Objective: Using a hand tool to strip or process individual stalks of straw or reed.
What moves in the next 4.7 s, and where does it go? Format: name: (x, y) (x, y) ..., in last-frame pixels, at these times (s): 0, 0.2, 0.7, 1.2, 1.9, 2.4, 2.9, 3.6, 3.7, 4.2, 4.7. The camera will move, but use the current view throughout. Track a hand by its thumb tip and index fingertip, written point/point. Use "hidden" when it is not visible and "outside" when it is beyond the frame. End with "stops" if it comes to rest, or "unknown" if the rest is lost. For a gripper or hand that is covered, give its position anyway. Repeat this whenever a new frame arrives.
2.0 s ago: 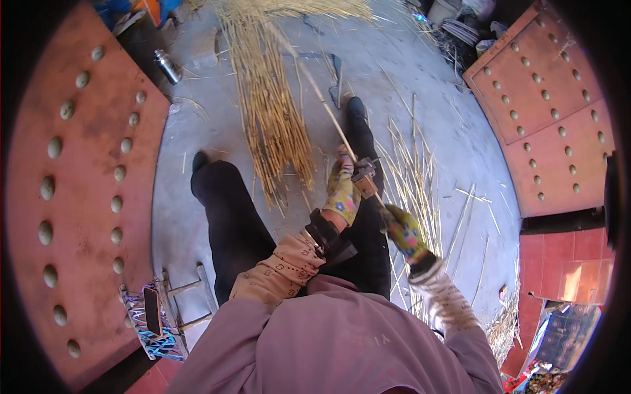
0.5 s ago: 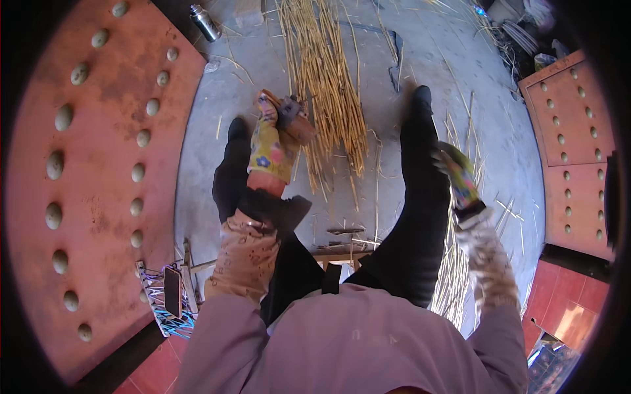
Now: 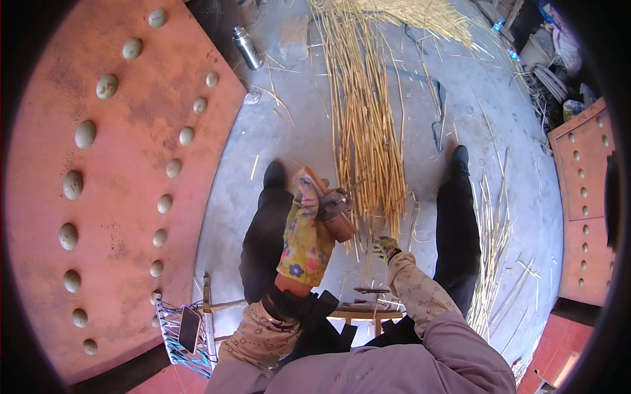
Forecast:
wooden reed stripping tool: (332, 209) (336, 204) (355, 227) (354, 233) (380, 324) (393, 339) (424, 306) (490, 258) (494, 247) (510, 238) (455, 181)
long reed stalk: hidden hidden hidden (386, 186) (465, 198) (525, 184) (501, 163) (495, 107) (488, 112) (491, 162) (477, 258)
left hand: (300, 188)/(322, 188) (308, 183)/(328, 185) (334, 204)/(351, 204) (340, 205)/(356, 209) (393, 300)/(403, 307) (409, 314)/(410, 321) (436, 271)/(435, 284) (495, 232)/(489, 223) (496, 217)/(492, 212) (509, 220)/(504, 211) (458, 175)/(461, 178)
right hand: (374, 237)/(372, 236) (377, 211)/(374, 206) (362, 234)/(362, 235) (385, 194)/(374, 197) (465, 194)/(449, 196) (513, 154)/(511, 161) (489, 171)/(484, 178) (473, 280)/(465, 278) (471, 287)/(466, 284) (474, 334)/(477, 329) (466, 367)/(466, 364)

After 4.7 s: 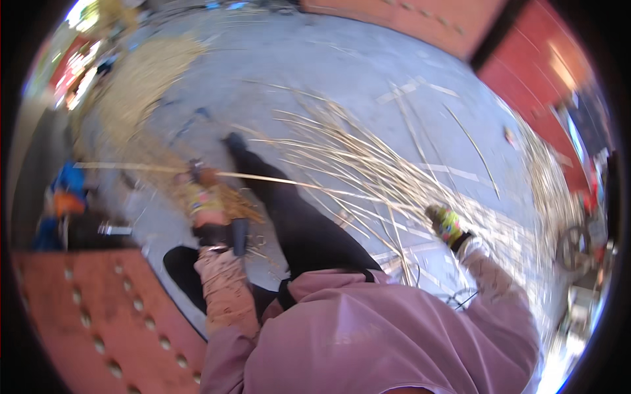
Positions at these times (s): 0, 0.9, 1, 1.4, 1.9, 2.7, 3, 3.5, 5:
wooden reed stripping tool: (200, 174) (241, 175) (252, 181) (134, 219) (153, 234) (161, 250) (204, 251) (231, 285) (190, 242)
long reed stalk: (266, 178) (292, 194) (279, 192) hidden hidden hidden hidden hidden hidden
long reed stalk: hidden hidden hidden hidden hidden hidden (211, 205) (194, 177) (163, 227)
left hand: (196, 172)/(203, 168) (217, 168)/(237, 163) (225, 174)/(249, 168) (116, 226)/(125, 215) (139, 241)/(150, 234) (143, 254)/(158, 243) (185, 242)/(198, 240) (211, 281)/(226, 268) (172, 242)/(193, 233)
right hand: (427, 217)/(425, 215) (347, 225)/(344, 216) (312, 215)/(308, 205) (417, 193)/(410, 190) (220, 184)/(218, 176) (246, 210)/(245, 208) (226, 217)/(220, 218) (196, 192)/(194, 193) (204, 182)/(202, 187)

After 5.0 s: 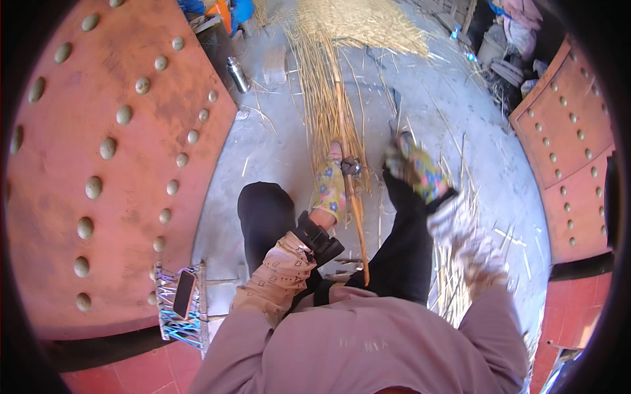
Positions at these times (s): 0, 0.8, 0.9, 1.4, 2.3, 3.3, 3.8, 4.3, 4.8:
wooden reed stripping tool: (350, 169) (383, 140) (405, 160) (387, 156) (399, 171) (287, 111) (308, 130) (296, 133) (347, 160)
long reed stalk: (344, 133) (392, 169) (393, 133) (385, 159) (404, 192) hidden hidden hidden hidden
left hand: (339, 150)/(357, 166) (361, 126)/(374, 135) (388, 139)/(399, 147) (374, 139)/(382, 147) (384, 151)/(392, 159) (268, 96)/(284, 95) (285, 132)/(295, 128) (277, 150)/(286, 142) (337, 135)/(346, 140)
right hand: (401, 148)/(388, 147) (444, 326)/(442, 325) (442, 307)/(441, 298) (450, 310)/(447, 309) (439, 336)/(439, 332) (480, 275)/(485, 268) (341, 171)/(337, 170) (335, 168)/(332, 172) (356, 189)/(349, 191)

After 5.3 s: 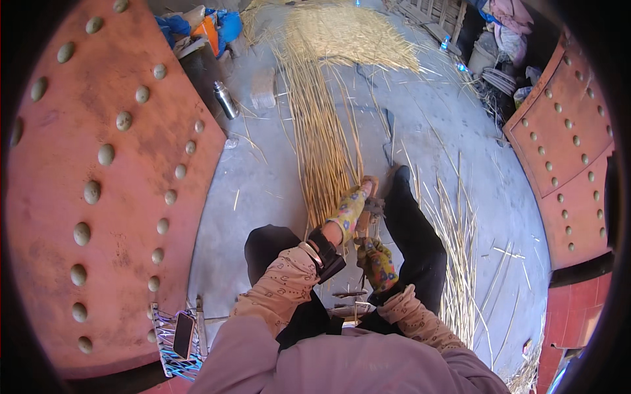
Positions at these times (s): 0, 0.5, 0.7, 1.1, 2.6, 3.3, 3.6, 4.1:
wooden reed stripping tool: (369, 207) (389, 210) (363, 199) (365, 238) (364, 269) (365, 276) (363, 254) (396, 213)
long reed stalk: (360, 158) (385, 150) (371, 127) (393, 158) (415, 193) (408, 191) (378, 200) (360, 141)
left hand: (365, 182)/(370, 191) (390, 198)/(388, 203) (362, 177)/(368, 184) (368, 217)/(372, 227) (365, 248)/(375, 255) (369, 255)/(373, 266) (361, 228)/(367, 247) (384, 192)/(383, 193)
right hand: (366, 241)/(357, 242) (351, 252)/(350, 247) (344, 262)/(341, 250) (389, 174)/(373, 174) (407, 201)/(402, 198) (398, 205)/(392, 206) (377, 204)/(368, 198) (415, 245)/(408, 241)

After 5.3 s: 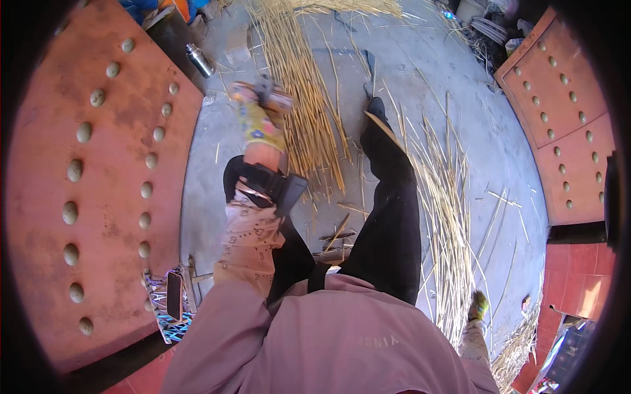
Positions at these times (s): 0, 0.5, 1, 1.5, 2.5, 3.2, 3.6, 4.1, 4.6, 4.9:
wooden reed stripping tool: (269, 96) (275, 113) (276, 124) (298, 139) (352, 238) (348, 231) (345, 198) (375, 146) (337, 115) (382, 152)
long reed stalk: hidden hidden hidden (323, 105) (410, 104) (386, 120) (365, 111) (320, 55) (357, 132) (346, 110)
left hand: (244, 89)/(263, 88) (254, 97)/(268, 96) (253, 110)/(275, 117) (286, 116)/(299, 123) (356, 214)/(374, 219) (347, 198)/(359, 218) (345, 165)/(356, 185) (360, 120)/(368, 125) (310, 101)/(331, 107) (361, 134)/(376, 138)
right hand: (475, 293)/(474, 293) (441, 140)/(430, 133) (317, 160)/(320, 155) (324, 129)/(317, 124) (420, 103)/(405, 89) (382, 118)/(375, 125) (376, 112)/(368, 112) (395, 173)/(387, 172) (453, 283)/(456, 282) (407, 197)/(406, 189)

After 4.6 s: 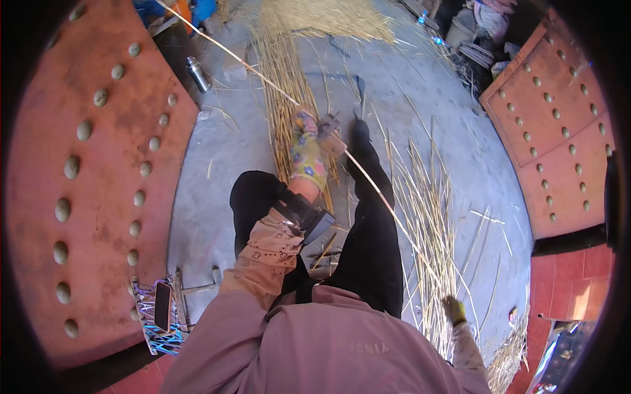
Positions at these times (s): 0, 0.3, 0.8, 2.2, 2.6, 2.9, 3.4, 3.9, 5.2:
wooden reed stripping tool: (329, 135) (369, 171) (351, 167) (267, 145) (276, 154) (319, 197) (300, 236) (295, 237) (304, 244)
long reed stalk: (345, 152) (336, 131) (361, 181) hidden hidden hidden hidden hidden hidden
long reed stalk: hidden hidden hidden hidden (301, 149) (312, 137) (287, 161) (291, 183) (308, 146)
left hand: (305, 122)/(323, 128) (349, 154)/(363, 157) (334, 150)/(342, 153) (247, 132)/(266, 134) (257, 137)/(277, 142) (309, 167)/(324, 179) (286, 214)/(301, 216) (280, 215)/(302, 221) (290, 214)/(308, 224)
right hand: (438, 295)/(440, 294) (392, 214)/(390, 205) (423, 283)/(425, 282) (329, 179)/(334, 176) (313, 150)/(306, 154) (328, 184)/(318, 181) (287, 146)/(279, 152) (291, 167)/(282, 172) (310, 130)/(304, 138)

